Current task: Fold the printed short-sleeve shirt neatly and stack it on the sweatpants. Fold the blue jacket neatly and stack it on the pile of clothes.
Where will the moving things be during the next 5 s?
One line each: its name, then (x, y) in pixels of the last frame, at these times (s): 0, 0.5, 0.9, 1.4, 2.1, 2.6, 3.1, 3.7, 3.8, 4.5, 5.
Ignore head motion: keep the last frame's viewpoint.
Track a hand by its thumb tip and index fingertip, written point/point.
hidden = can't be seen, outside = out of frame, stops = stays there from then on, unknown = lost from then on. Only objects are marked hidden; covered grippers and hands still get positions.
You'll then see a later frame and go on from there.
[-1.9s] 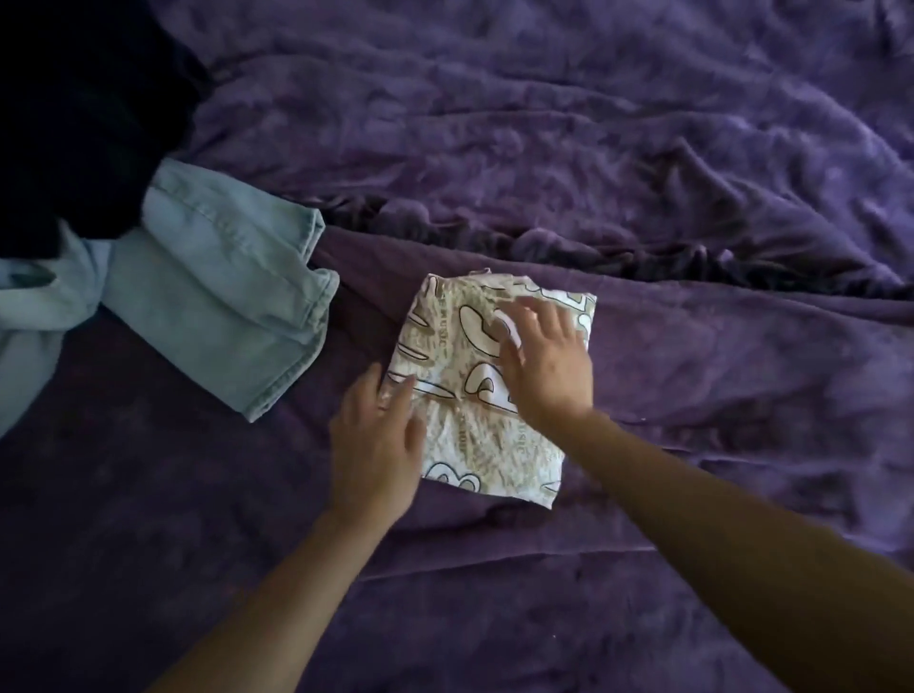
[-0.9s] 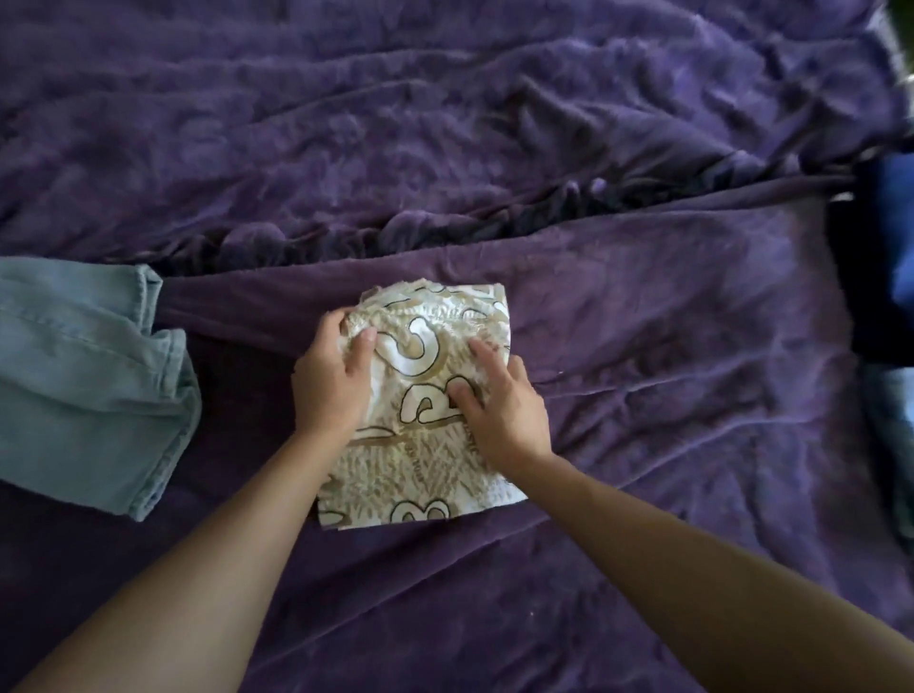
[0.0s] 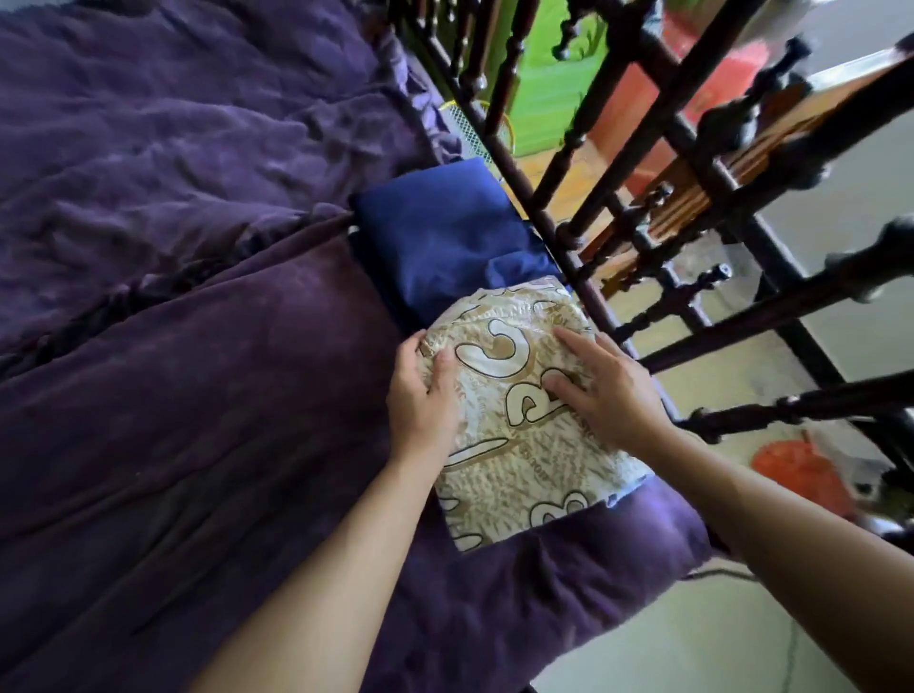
beige printed short-sleeve shirt: (526, 412) (550, 403) (523, 404) stops
left hand: (445, 346)/(429, 330) (494, 377)/(485, 338) (418, 435)/(406, 414) outside unknown
right hand: (546, 376)/(558, 327) (533, 392)/(535, 343) (506, 413)/(503, 370) outside unknown

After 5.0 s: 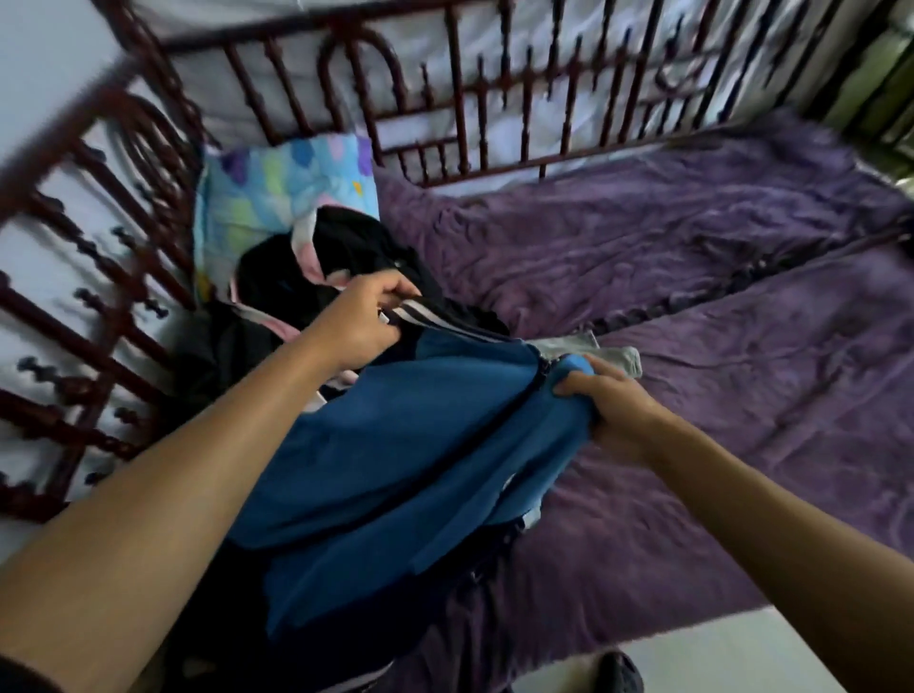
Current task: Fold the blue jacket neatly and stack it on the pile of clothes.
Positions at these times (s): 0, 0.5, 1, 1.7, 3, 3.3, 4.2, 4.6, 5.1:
blue and navy zip jacket: (400, 479) (390, 379) (415, 432) (477, 442) (897, 397) (911, 357) (908, 374) (888, 374) (853, 376)
left hand: (393, 330)/(419, 308) (243, 71)/(259, 57) (242, 86)/(286, 130) (314, 177)/(341, 213) (678, 125)/(669, 137) (825, 133)/(816, 135) outside (755, 321)/(746, 320) (681, 345)/(683, 345)
right hand: (549, 392)/(542, 368) (554, 167)/(544, 155) (528, 416)/(552, 410) (646, 321)/(650, 304) outside outside outside (901, 342)/(889, 333) (769, 279)/(762, 279)

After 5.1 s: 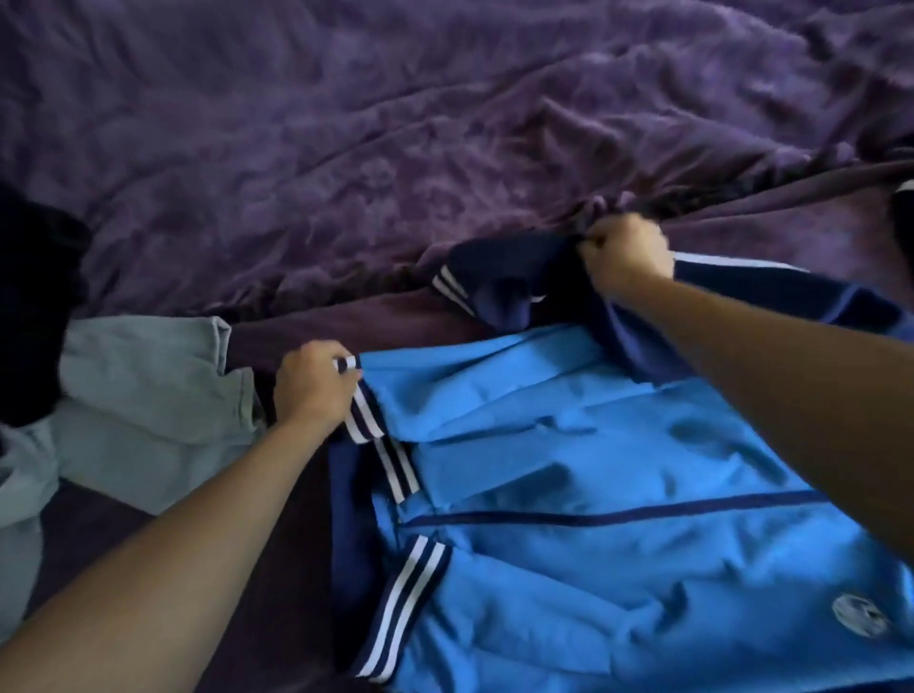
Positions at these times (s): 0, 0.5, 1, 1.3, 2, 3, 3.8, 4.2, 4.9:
blue and navy zip jacket: (614, 507) (624, 504) (617, 465) (618, 470) (641, 478) (634, 544) (616, 495) (629, 497) (678, 474)
left hand: (361, 370)/(357, 373) (404, 394)/(354, 407) (347, 246)/(348, 267) (413, 354)/(386, 347) (363, 638)/(349, 671) outside (442, 676)/(454, 607) (515, 572)/(501, 543) (570, 244)/(572, 204)
right hand: (586, 246)/(585, 238) (580, 421)/(570, 363) (590, 263)/(598, 233) (573, 410)/(574, 366) outside/(579, 679) outside outside/(736, 618) (774, 492)/(781, 457) (778, 414)/(728, 392)

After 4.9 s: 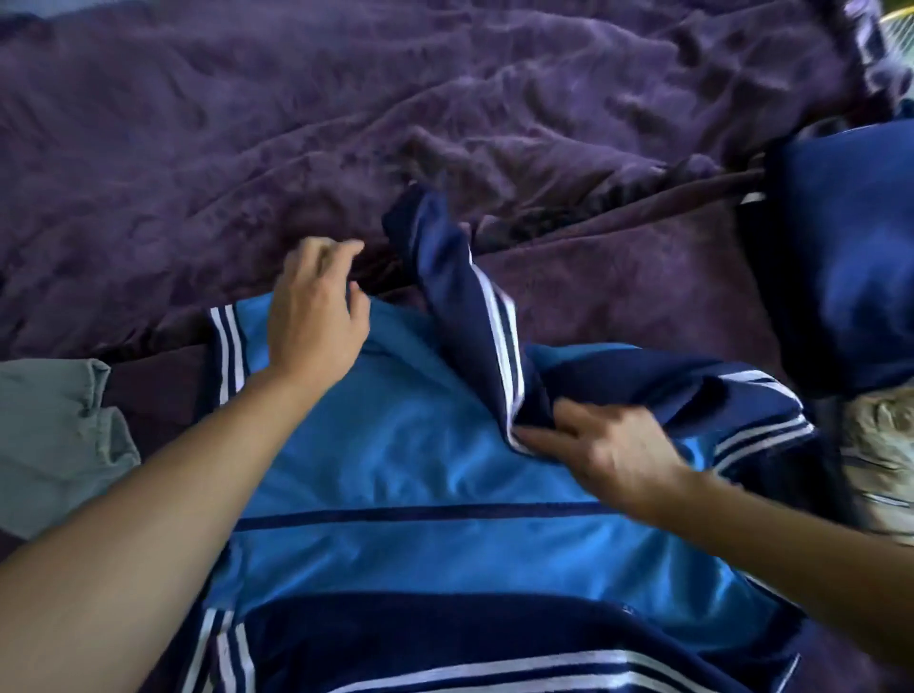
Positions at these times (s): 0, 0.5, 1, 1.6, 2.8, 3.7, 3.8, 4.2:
blue and navy zip jacket: (493, 507) (483, 510) (478, 529) (486, 508) (477, 607) (446, 609) (447, 616) (406, 607)
left hand: (351, 286)/(355, 246) (401, 338)/(392, 324) (304, 455)/(265, 405) (298, 376)/(276, 389) (265, 692)/(286, 648) outside/(496, 635) (461, 691)/(467, 627) (391, 632)/(393, 588)
right hand: (572, 448)/(524, 425) (610, 505)/(577, 436) (555, 425)/(565, 389) (540, 304)/(552, 287) (646, 615)/(639, 606) (737, 574)/(775, 573) (724, 602)/(776, 574) (500, 683)/(480, 604)

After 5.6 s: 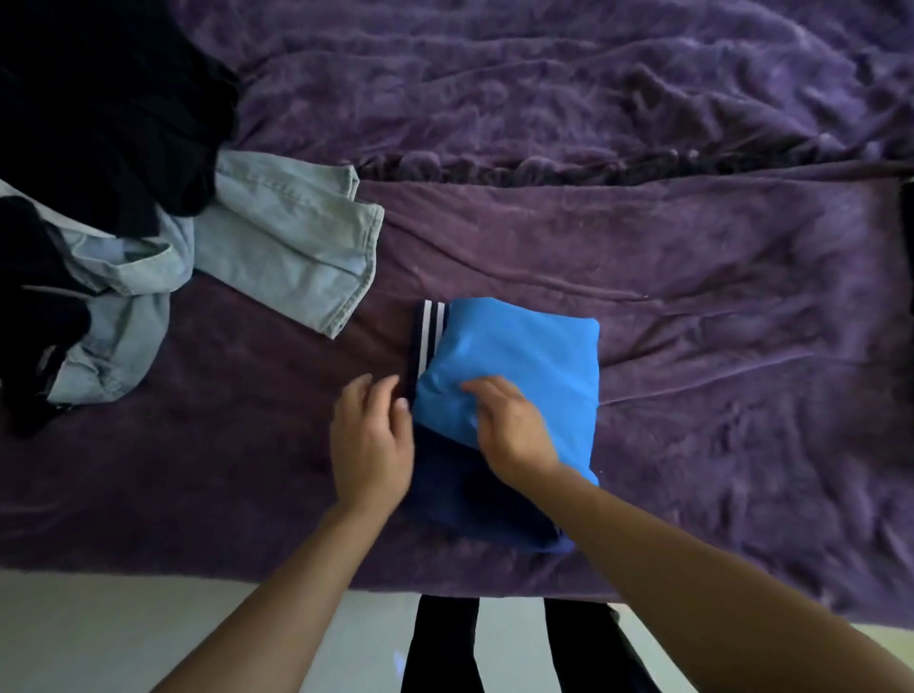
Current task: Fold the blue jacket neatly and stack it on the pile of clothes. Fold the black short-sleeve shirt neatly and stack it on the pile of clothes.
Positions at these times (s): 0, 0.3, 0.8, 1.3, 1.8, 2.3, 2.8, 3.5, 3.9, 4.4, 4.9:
blue and navy zip jacket: (503, 421) (502, 422) (535, 421) outside outside outside outside stops
left hand: (399, 400)/(396, 382) (463, 406)/(445, 364) (494, 375)/(477, 347) (879, 339)/(846, 296) outside outside outside outside outside outside outside
right hand: (478, 405)/(462, 390) (538, 415)/(566, 371) (573, 398)/(610, 371) outside outside outside outside outside/(648, 642) (234, 539)/(253, 498) outside outside

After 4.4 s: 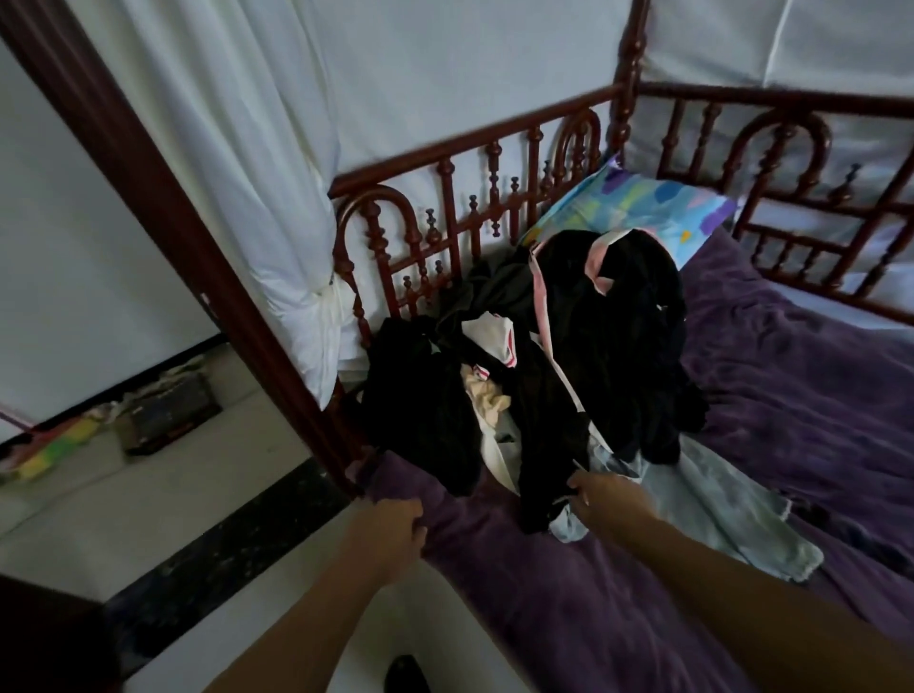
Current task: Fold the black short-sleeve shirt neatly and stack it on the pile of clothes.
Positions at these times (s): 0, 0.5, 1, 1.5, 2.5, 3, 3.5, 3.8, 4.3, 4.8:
black shirt with white sleeves and red trim: (536, 407) (536, 407) (532, 406) (520, 406) (528, 351) (602, 400) (749, 628) outside outside outside
left hand: (426, 518)/(423, 510) (390, 403)/(393, 398) (411, 372)/(413, 371) (472, 366)/(493, 346) (450, 292)/(448, 290) (573, 168)/(589, 174) (787, 321)/(799, 318) outside outside outside
right hand: (572, 492)/(567, 481) (484, 386)/(489, 382) (498, 339)/(496, 340) (514, 379)/(536, 365) (582, 258)/(555, 246) (885, 424)/(835, 383) outside outside outside outside

